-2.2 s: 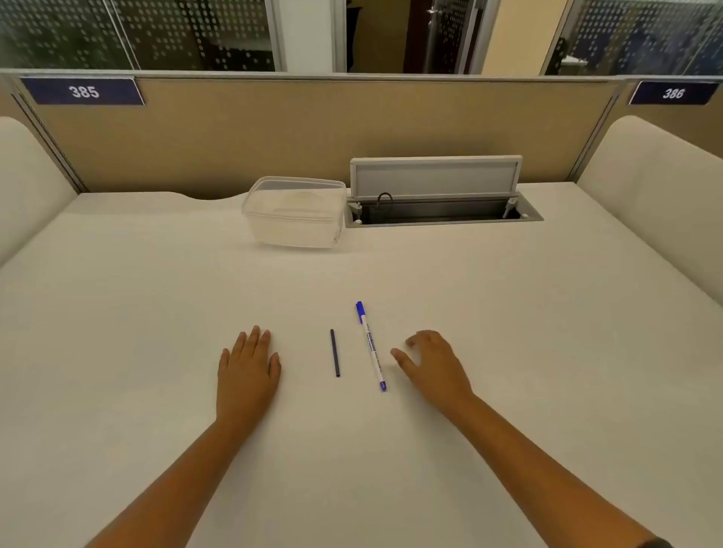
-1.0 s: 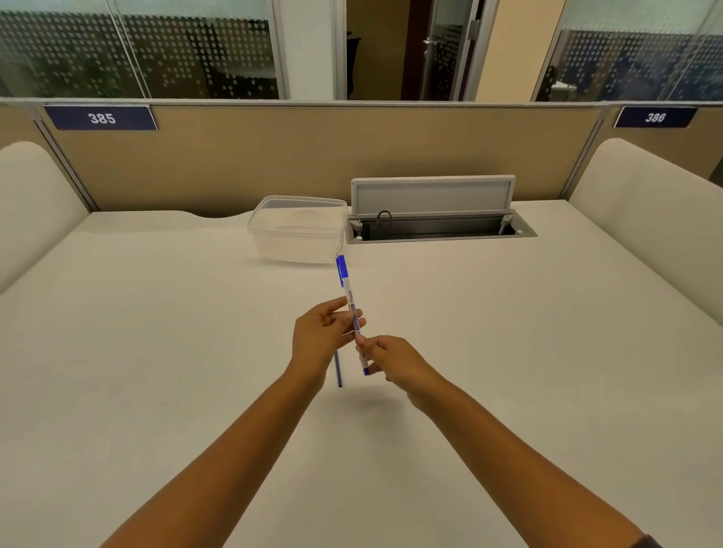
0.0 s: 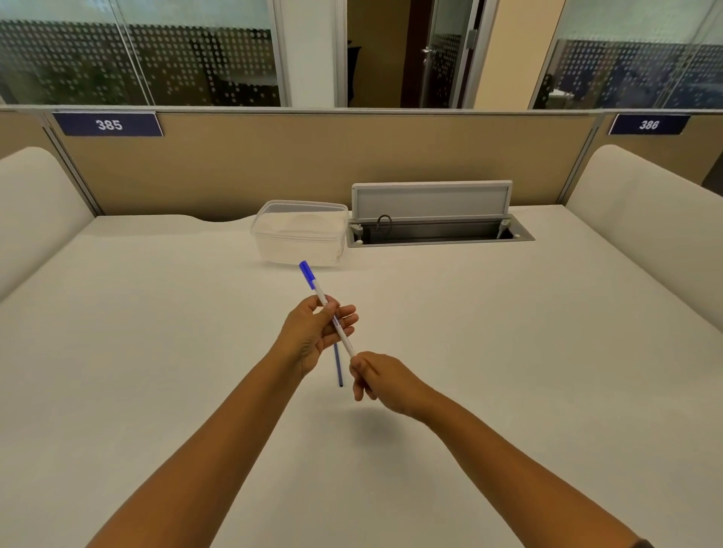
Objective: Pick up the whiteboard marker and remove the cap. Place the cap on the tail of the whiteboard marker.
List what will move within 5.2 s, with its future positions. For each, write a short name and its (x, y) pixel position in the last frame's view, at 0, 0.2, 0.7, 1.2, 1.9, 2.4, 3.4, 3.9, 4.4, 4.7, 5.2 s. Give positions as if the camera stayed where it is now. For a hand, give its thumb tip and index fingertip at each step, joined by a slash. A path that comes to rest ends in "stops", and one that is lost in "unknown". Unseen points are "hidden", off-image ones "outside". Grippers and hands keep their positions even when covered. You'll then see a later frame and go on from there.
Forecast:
white marker with blue cap: (332, 314) (329, 316) (336, 301) (330, 309) (337, 331) (393, 319) (327, 321) (319, 335) stops
left hand: (332, 300)/(341, 301) (330, 302)/(334, 300) (341, 292)/(356, 293) (335, 302)/(347, 306) (370, 334)/(362, 321) (393, 311)/(387, 339) (350, 340)/(347, 327) (355, 334)/(341, 325) (349, 337)/(346, 328) (344, 333)/(337, 333) (350, 331)/(344, 326)
right hand: (352, 355)/(349, 382) (349, 366)/(353, 376) (349, 338)/(353, 365) (352, 350)/(354, 374) (395, 307)/(392, 329) (408, 281)/(406, 315) (384, 306)/(385, 335) (373, 318)/(375, 335) (370, 330)/(368, 334) (365, 338)/(363, 332) (368, 339)/(369, 326)

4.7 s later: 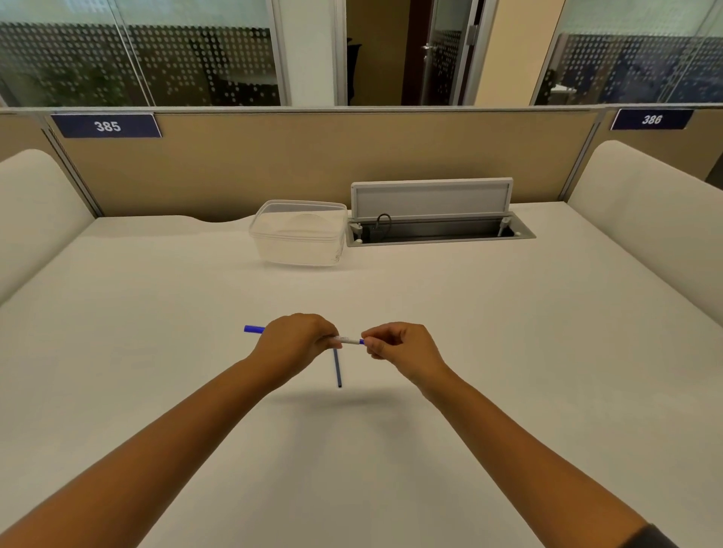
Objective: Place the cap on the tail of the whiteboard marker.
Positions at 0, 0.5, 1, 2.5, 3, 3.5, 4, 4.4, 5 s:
white marker with blue cap: (308, 336) (313, 333) (318, 334) (320, 340) (324, 343) (324, 347) (320, 345) (322, 351) (323, 353)
blue marker tail plug: (363, 341) (368, 340) hidden (374, 350) (379, 352) (379, 352) (378, 353) (378, 354) (379, 360)
left hand: (342, 334)/(335, 333) (349, 332)/(342, 327) (353, 333)/(348, 328) (354, 340)/(348, 335) (357, 343)/(353, 337) (358, 346)/(353, 341) (353, 343)/(349, 337) (354, 348)/(348, 345) (357, 351)/(351, 346)
right hand: (363, 338)/(361, 332) (367, 340)/(368, 326) (367, 333)/(372, 321) (372, 339)/(371, 340) (376, 335)/(373, 351) (370, 348)/(371, 356) (369, 344)/(377, 339) (376, 360)/(384, 342) (376, 341)/(379, 341)

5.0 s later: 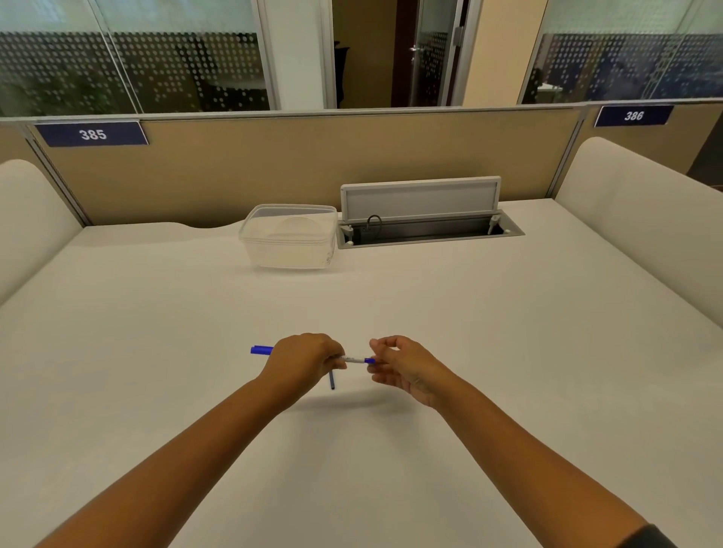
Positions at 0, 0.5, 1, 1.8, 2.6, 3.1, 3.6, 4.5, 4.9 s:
white marker with blue cap: (314, 356) (318, 357) (321, 357) (318, 360) (319, 369) (316, 368) (320, 367) (324, 360) (330, 362)
left hand: (348, 353)/(343, 347) (351, 355)/(346, 349) (355, 351)/(342, 352) (351, 353)/(340, 353) (354, 361)/(343, 354) (351, 362)/(341, 361) (351, 354)/(342, 365) (346, 355)/(339, 353) (348, 358)/(333, 361)
right hand: (367, 342)/(370, 342) (366, 344)/(370, 345) (371, 341)/(371, 353) (368, 355)/(367, 353) (367, 348)/(365, 345) (366, 352)/(373, 336) (368, 346)/(377, 331) (373, 347)/(382, 338) (378, 346)/(386, 338)

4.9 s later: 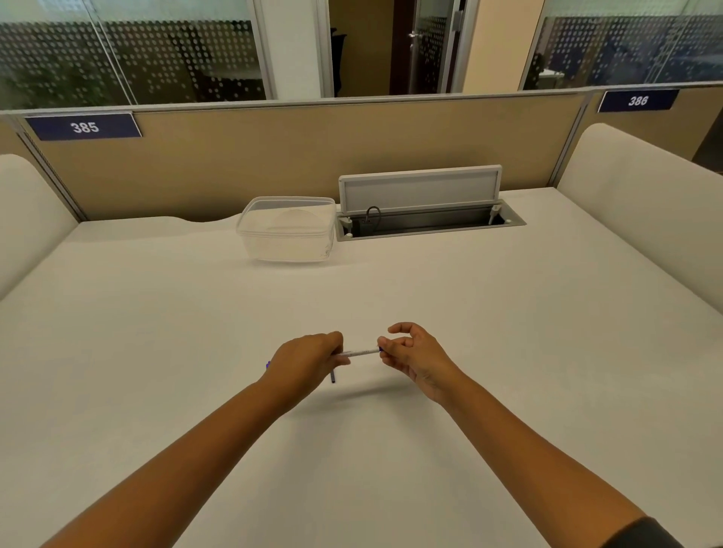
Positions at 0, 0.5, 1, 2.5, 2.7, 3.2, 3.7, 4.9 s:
white marker with blue cap: (330, 356) (337, 360) (346, 372) (342, 333) (353, 319) (349, 326) (363, 317) (346, 320)
blue marker tail plug: (381, 350) hidden hidden (387, 364) (387, 364) (387, 363) hidden hidden
left hand: (348, 351)/(333, 355) (349, 355)/(330, 360) (359, 370)/(346, 383) (336, 311)/(342, 306) (351, 313)/(355, 301) (350, 306)/(347, 313) (361, 311)/(366, 295) (349, 311)/(354, 306)
right hand: (378, 339)/(386, 331) (386, 347)/(392, 334) (389, 359)/(389, 355) (379, 368)/(387, 367) (376, 368)/(377, 375) (380, 367)/(386, 368) (375, 367)/(377, 374) (368, 365)/(371, 369)

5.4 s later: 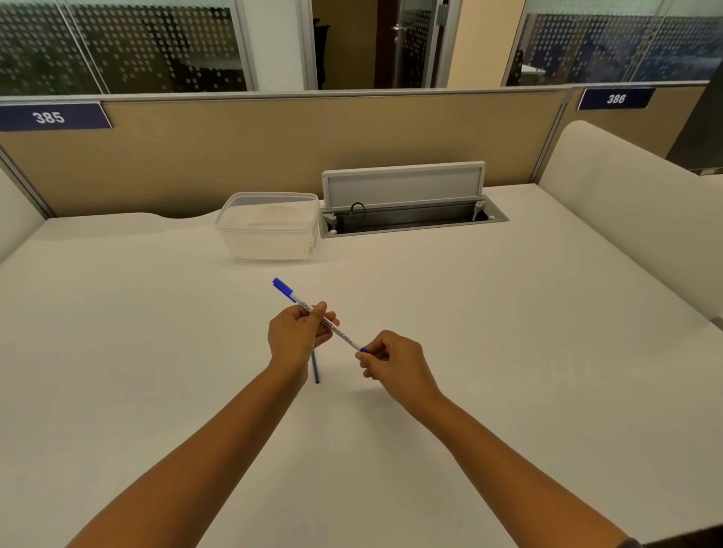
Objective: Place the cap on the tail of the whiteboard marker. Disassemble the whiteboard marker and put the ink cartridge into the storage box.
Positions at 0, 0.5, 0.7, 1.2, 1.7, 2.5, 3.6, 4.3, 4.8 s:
white marker with blue cap: (321, 316) (315, 309) (317, 309) (320, 305) (319, 314) (294, 312) (370, 327) (388, 311) (399, 273)
blue marker tail plug: (365, 351) hidden hidden hidden hidden (424, 343) (448, 342) stops
blue ink cartridge: hidden hidden hidden hidden hidden hidden (359, 382) (379, 355) (378, 340)
left hand: (320, 300)/(322, 306) (323, 293)/(333, 295) (325, 302)/(345, 301) (325, 299)/(341, 306) (322, 305)/(339, 314) (305, 304)/(318, 312) (357, 324)/(355, 331) (342, 352)/(350, 348) (353, 356)/(363, 355)
right hand: (358, 353)/(364, 357) (342, 350)/(337, 367) (343, 348)/(337, 369) (356, 336)/(359, 354) (352, 340)/(354, 364) (431, 347)/(439, 361) (357, 352)/(358, 356) (377, 331)/(379, 328) (379, 298)/(380, 294)

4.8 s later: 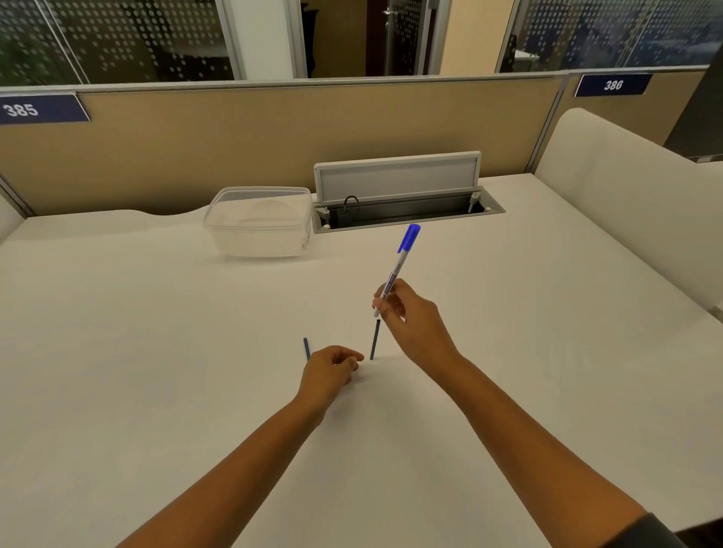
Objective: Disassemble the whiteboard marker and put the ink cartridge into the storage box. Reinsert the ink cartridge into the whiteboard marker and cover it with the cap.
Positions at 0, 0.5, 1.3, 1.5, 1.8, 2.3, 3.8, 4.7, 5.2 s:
white marker with blue cap: (396, 271) (416, 289) (420, 319) (416, 317) (407, 321) (399, 325) (324, 338) (253, 355) (253, 355)
blue ink cartridge: (375, 340) (388, 340) (354, 295) (305, 234) (283, 203) (296, 241) stops
left hand: (350, 356)/(361, 355) (373, 352)/(364, 355) (339, 306)/(331, 305) (289, 244)/(283, 242) (265, 211)/(262, 211) (296, 218)/(273, 211) (330, 339)/(335, 349) (261, 350)/(268, 356) (261, 349)/(267, 356)
right hand: (375, 298)/(376, 293) (397, 313)/(401, 315) (398, 344)/(400, 344) (392, 341)/(394, 341) (384, 346)/(389, 343) (375, 345)/(378, 337) (323, 369)/(330, 365) (315, 375)/(327, 371) (327, 373)/(332, 372)

